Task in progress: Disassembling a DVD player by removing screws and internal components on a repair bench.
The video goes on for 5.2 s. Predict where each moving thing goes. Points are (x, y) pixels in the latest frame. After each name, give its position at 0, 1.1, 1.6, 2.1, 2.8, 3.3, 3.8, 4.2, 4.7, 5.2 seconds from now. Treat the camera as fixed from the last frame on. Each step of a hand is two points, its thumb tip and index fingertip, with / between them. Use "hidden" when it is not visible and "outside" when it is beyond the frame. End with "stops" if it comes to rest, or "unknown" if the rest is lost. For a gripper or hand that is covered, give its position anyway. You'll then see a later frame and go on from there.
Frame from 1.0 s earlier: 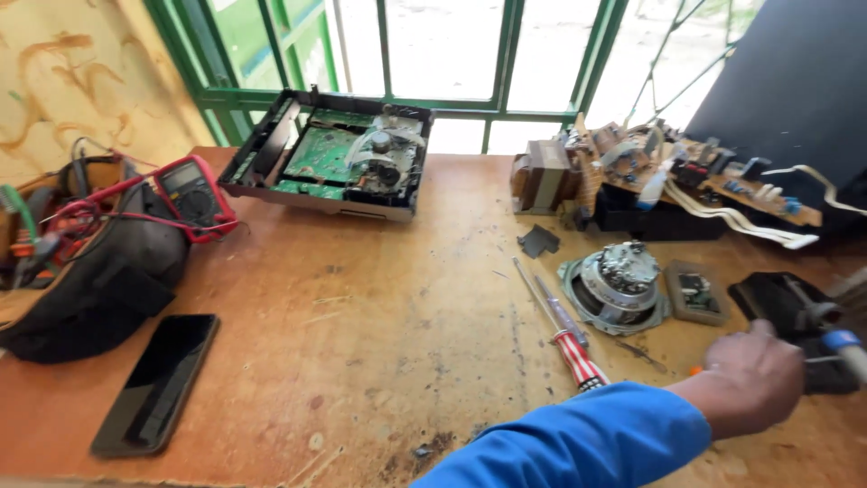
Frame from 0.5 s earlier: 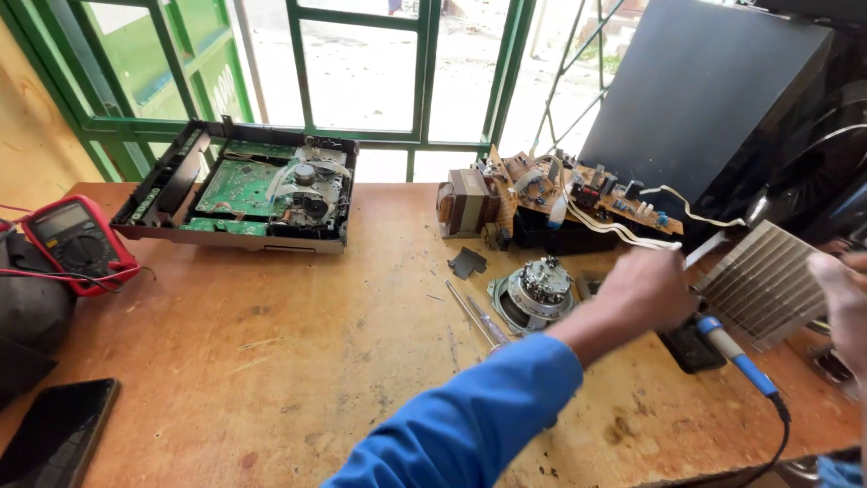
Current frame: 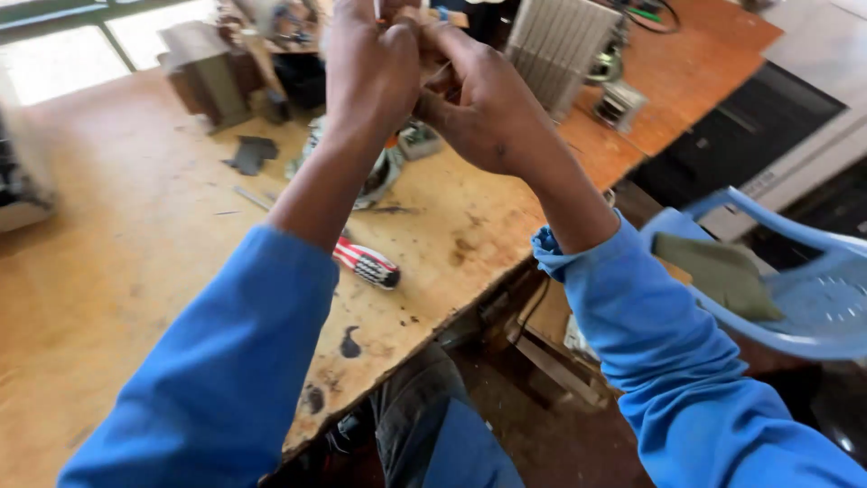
stamped metal chassis plate: hidden (651, 330) (677, 364) (488, 291) (129, 332) (113, 341) (91, 340) (81, 338) (50, 352) (50, 352)
small orange-handled screwdriver: (378, 14) hidden hidden (286, 204) outside outside outside outside outside (112, 230)
left hand: (402, 35)/(410, 30) (655, 395)/(646, 370) (666, 397)/(673, 390) (294, 266)/(291, 175) outside outside outside outside outside (346, 114)/(352, 89)
right hand: (394, 92)/(396, 32) (657, 377)/(650, 388) (727, 415)/(730, 395) (541, 367)/(524, 306) (264, 367)/(256, 381) (225, 354)/(221, 371) (192, 361)/(204, 389) (189, 386)/(183, 417) (184, 367)/(178, 383) (349, 162)/(346, 145)

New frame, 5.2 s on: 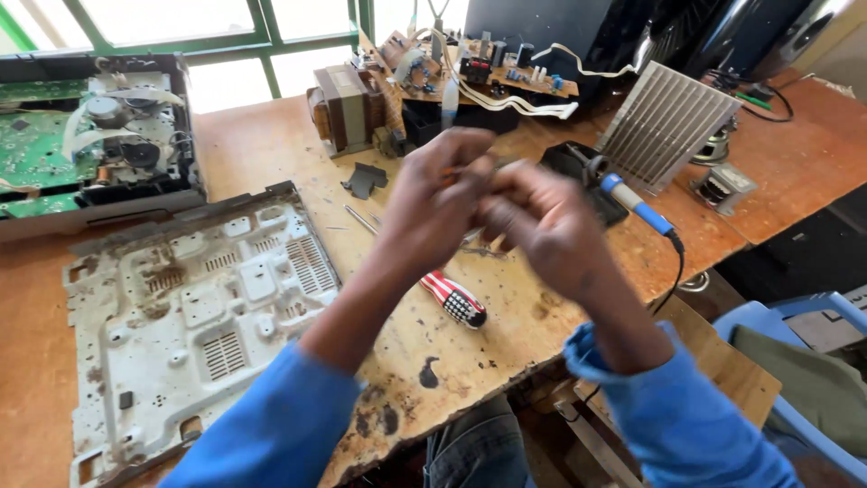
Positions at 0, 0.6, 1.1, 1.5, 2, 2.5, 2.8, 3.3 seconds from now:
finned aluminium heat sink: (664, 126) (651, 126) (555, 145) (453, 164) (276, 198) (283, 196) (292, 204) (287, 203)
small orange-handled screwdriver: (272, 228) (559, 191) (482, 178) (135, 228) (157, 328) (234, 307) (261, 312) (245, 318)
left hand: (489, 165)/(495, 145) (592, 181)/(597, 187) (503, 203)/(517, 197) (197, 203)/(244, 181) (238, 290)/(240, 297) (269, 320)/(276, 303) (285, 330)/(287, 306) (259, 348)/(278, 304)
right hand: (482, 206)/(479, 191) (654, 134)/(693, 90) unknown

